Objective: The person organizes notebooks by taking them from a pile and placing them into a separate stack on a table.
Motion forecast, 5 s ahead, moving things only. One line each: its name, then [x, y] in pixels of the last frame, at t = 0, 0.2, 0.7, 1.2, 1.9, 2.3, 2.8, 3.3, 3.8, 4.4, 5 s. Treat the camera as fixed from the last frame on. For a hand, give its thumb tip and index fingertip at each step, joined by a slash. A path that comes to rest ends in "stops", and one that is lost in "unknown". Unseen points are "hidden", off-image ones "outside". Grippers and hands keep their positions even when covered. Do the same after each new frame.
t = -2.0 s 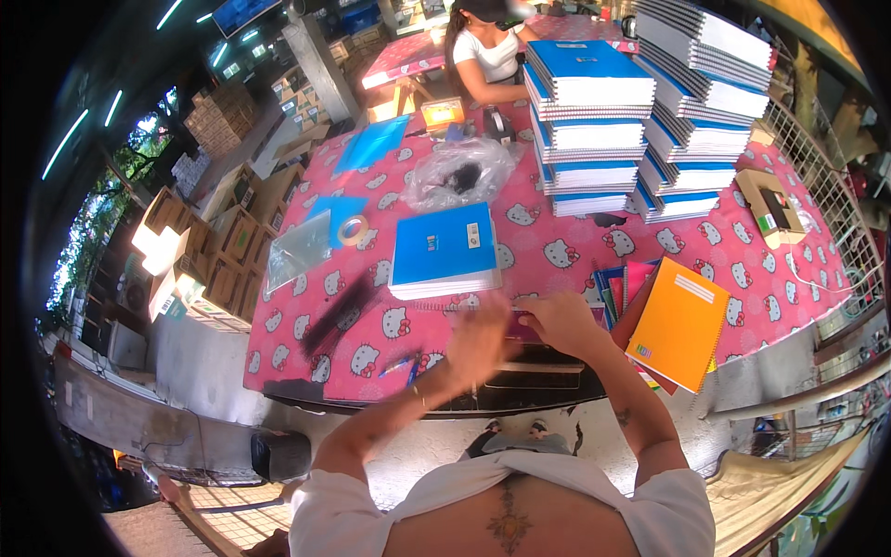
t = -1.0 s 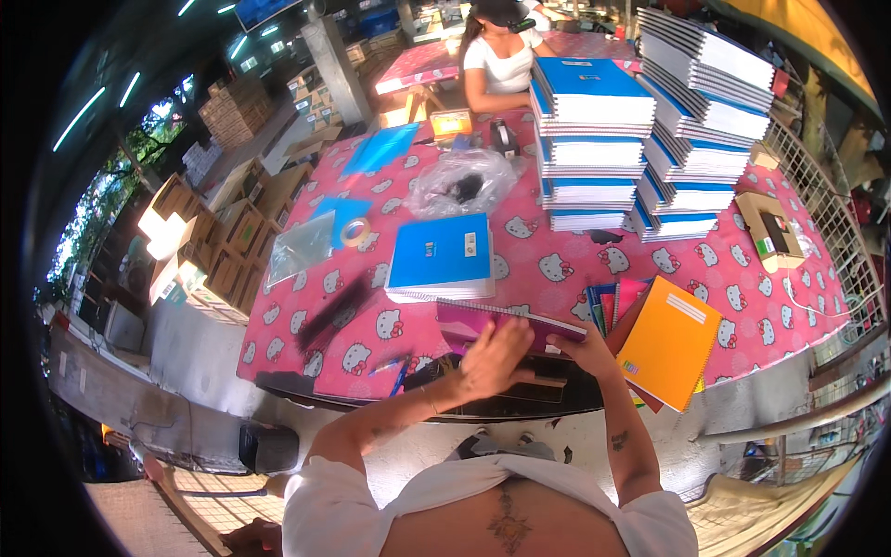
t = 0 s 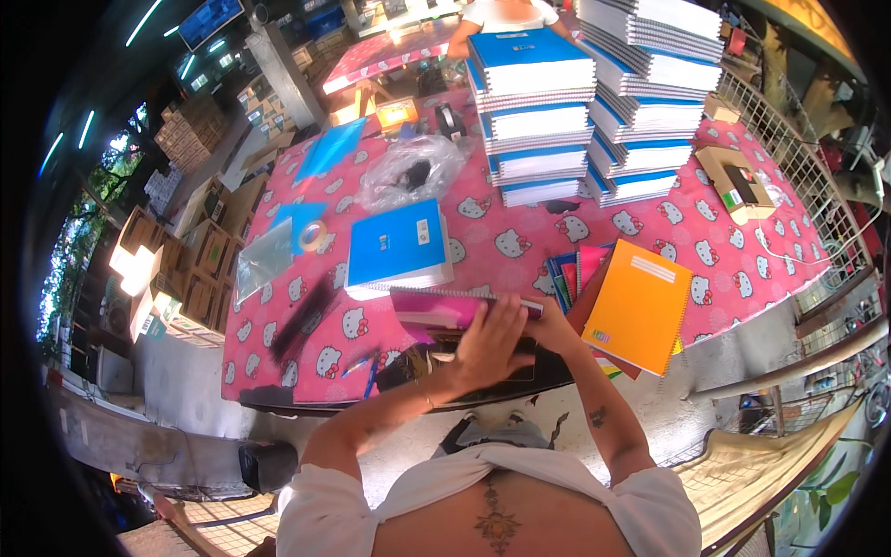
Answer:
purple spiral notebook: [461, 311] [461, 309] [479, 324] [499, 330] [497, 327] [501, 326] [510, 308] [606, 301] [599, 304] [649, 345] [646, 335]
bunch of colored notebooks with orange cover: [635, 306] [635, 306] [635, 306] [635, 306] [635, 306] [635, 306] [642, 304] [653, 312] [641, 324] [671, 311] [661, 305]
blue-handled pliers: [368, 369] [368, 369] [368, 369] [358, 354] [412, 363] [376, 354] [359, 357] stops
dark wooden notebook stand: [508, 365] [508, 365] [508, 365] [479, 353] [470, 343] stops
left hand: [533, 345]/[517, 292] [542, 330]/[517, 274] [465, 354]/[436, 315] [373, 360]/[364, 347] [395, 347]/[417, 343] [388, 360]/[389, 342] [469, 301]/[471, 286] [568, 293]/[553, 283] [559, 288]/[564, 289] [624, 325]/[626, 269] [615, 307]/[615, 260]
right hand: [515, 323]/[506, 304] [514, 322]/[507, 297] [517, 342]/[517, 323] [465, 380]/[466, 353] [425, 324]/[428, 316] [437, 328]/[435, 310] [667, 312]/[698, 303] [649, 263]/[642, 265] [636, 308]/[637, 283] [681, 364]/[722, 337] [669, 347]/[714, 325]

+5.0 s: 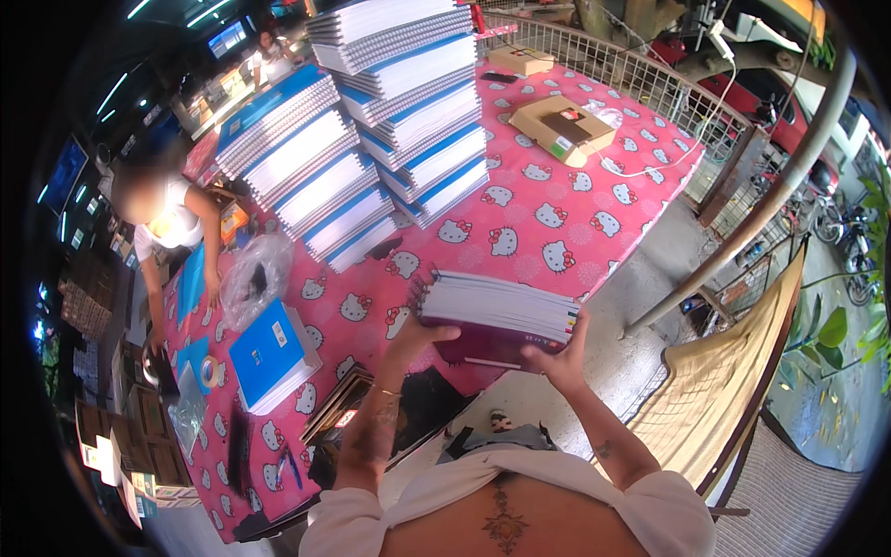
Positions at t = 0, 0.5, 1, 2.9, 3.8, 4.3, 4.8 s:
purple spiral notebook: [494, 345] [492, 339] [496, 336] [450, 307] stops
bunch of colored notebooks with orange cover: [501, 306] [505, 306] [500, 299] [406, 343] stops
left hand: [453, 332]/[439, 285] [462, 333]/[453, 296] [461, 329]/[442, 282] [295, 380]/[286, 368] [296, 363]/[295, 358] [285, 369]/[284, 362] [236, 392]/[230, 367]
right hand: [523, 347]/[568, 298] [523, 353]/[573, 302] [529, 346]/[574, 295] [350, 424]/[339, 401] [328, 359]/[321, 337] [286, 331]/[293, 327] [316, 362]/[302, 330]

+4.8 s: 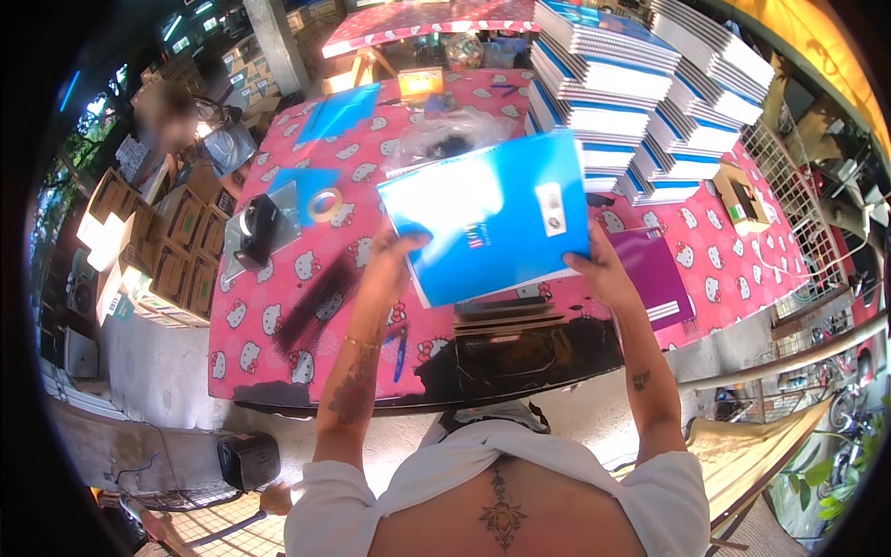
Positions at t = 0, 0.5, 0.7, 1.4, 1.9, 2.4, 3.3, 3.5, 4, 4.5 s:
light blue notebook: [487, 219] [548, 279] [547, 284] [493, 307] [508, 314] [489, 317] [528, 312] [528, 313] [521, 313] [493, 314]
black spiral coil: hidden hidden hidden hidden hidden [317, 291] [412, 306] [415, 307] [428, 304] [434, 302]
left hand: [423, 239]/[422, 209] [490, 296]/[489, 261] [494, 302]/[491, 273] [456, 331]/[434, 301] [461, 344]/[447, 325] [333, 289]/[326, 284] [418, 319]/[418, 305] [421, 311]/[420, 297] [434, 315]/[431, 293] [443, 315]/[436, 285]
right hand: [563, 259]/[562, 223] [589, 306]/[585, 291] [587, 309]/[582, 294] [540, 322]/[545, 302] [538, 330]/[545, 313] [506, 320]/[516, 286] [444, 307]/[441, 298] [444, 313]/[442, 304] [451, 314]/[446, 303] [477, 306]/[472, 297]

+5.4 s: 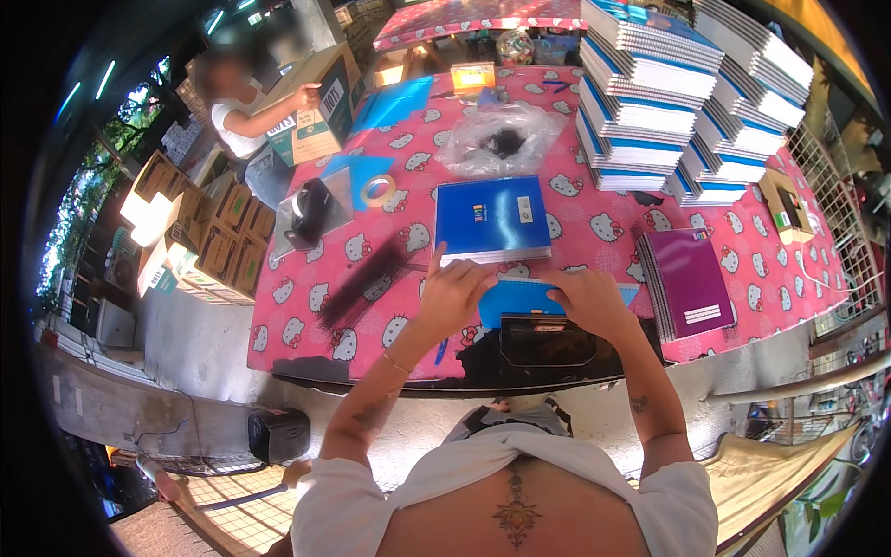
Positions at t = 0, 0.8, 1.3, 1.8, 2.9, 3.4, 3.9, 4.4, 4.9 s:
light blue notebook: [543, 298] [562, 293] [588, 298] [601, 306] [570, 282] [569, 286] [593, 293] [611, 285] [627, 295]
blue-handled pliers: [441, 350] [441, 350] [441, 350] [441, 350] [441, 350] [441, 350] [441, 350] [462, 325] [518, 302]
dark wooden notebook stand: [546, 338] [546, 338] [546, 338] [546, 338] [546, 338] [546, 338] [569, 328] [567, 314] [565, 317]
black spiral coil: [490, 276] [521, 278] [529, 281] [520, 288] [541, 274] [548, 273] [584, 285] [595, 269] [608, 279]
left hand: [492, 289]/[490, 261] [526, 308]/[505, 260] [543, 315]/[519, 266] [549, 299]/[539, 287] [587, 338]/[582, 291] [612, 333]/[608, 284] [497, 332]/[470, 302] [452, 324]/[456, 314] [495, 291]/[514, 288]
right hand: [552, 293]/[545, 278] [550, 295]/[541, 275] [547, 301]/[539, 263] [591, 313]/[582, 290] [590, 309]/[583, 287] [592, 308]/[586, 292] [603, 342]/[606, 328] [552, 327]/[550, 296] [537, 270]/[546, 263]

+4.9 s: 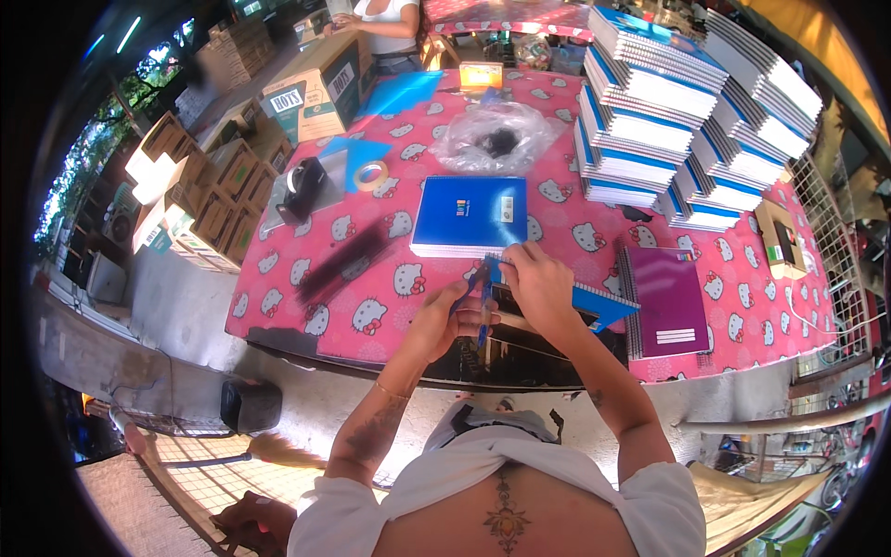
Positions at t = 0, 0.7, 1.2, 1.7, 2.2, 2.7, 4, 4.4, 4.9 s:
light blue notebook: [578, 298] [666, 265] [666, 304] [673, 299] stops
dark blue notebook: [472, 214] [472, 214] [472, 214] [476, 212] [475, 185] [561, 243] [490, 274] [527, 278] [540, 285]
blue-handled pliers: [480, 297] [405, 314] stops
left hand: [461, 283]/[482, 283] [398, 315]/[394, 295] [458, 250]/[458, 229] [465, 245]/[471, 235] [472, 228]/[477, 219] [514, 230]/[514, 215] [384, 264]/[376, 253] [463, 294]/[447, 259] [489, 303]/[477, 278]
right hand: [505, 268]/[515, 262] [713, 261]/[715, 256] [696, 289]/[705, 287] [559, 273]/[565, 255] [554, 204]/[539, 214] [616, 263]/[614, 251] [509, 276]/[520, 243] [577, 281]/[576, 252] [574, 306]/[584, 294]

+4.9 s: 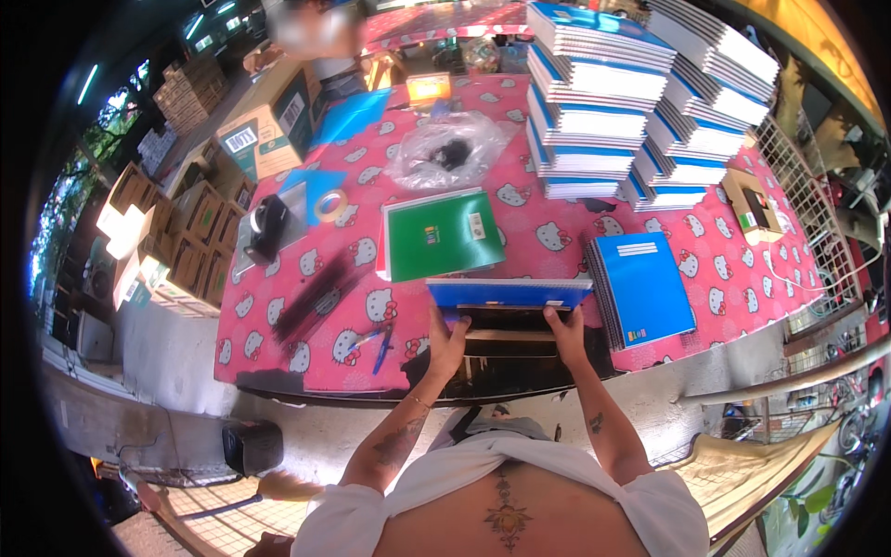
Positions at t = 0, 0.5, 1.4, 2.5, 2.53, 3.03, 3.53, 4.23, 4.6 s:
dark blue notebook: [508, 294] [523, 298] [524, 298] [536, 299] [537, 297] [488, 293] [503, 292] [504, 287] [535, 293]
black spiral coil: hidden [321, 286] [430, 278] [444, 277] [442, 279] [435, 275] [461, 275] [464, 265] [491, 278]
left hand: [461, 318]/[446, 295] [335, 286]/[330, 283] [429, 290]/[428, 271] [447, 285]/[447, 270] [448, 286]/[448, 271] [470, 319]/[446, 271] [485, 314]/[463, 264] [502, 319]/[490, 269] [507, 293]/[503, 270]
right hand: [546, 309]/[554, 296] [451, 293]/[446, 273] [451, 282]/[450, 275] [465, 288]/[457, 277] [467, 288]/[458, 277] [483, 281]/[475, 269] [517, 283]/[510, 265] [510, 297]/[501, 264] [558, 303]/[558, 266]

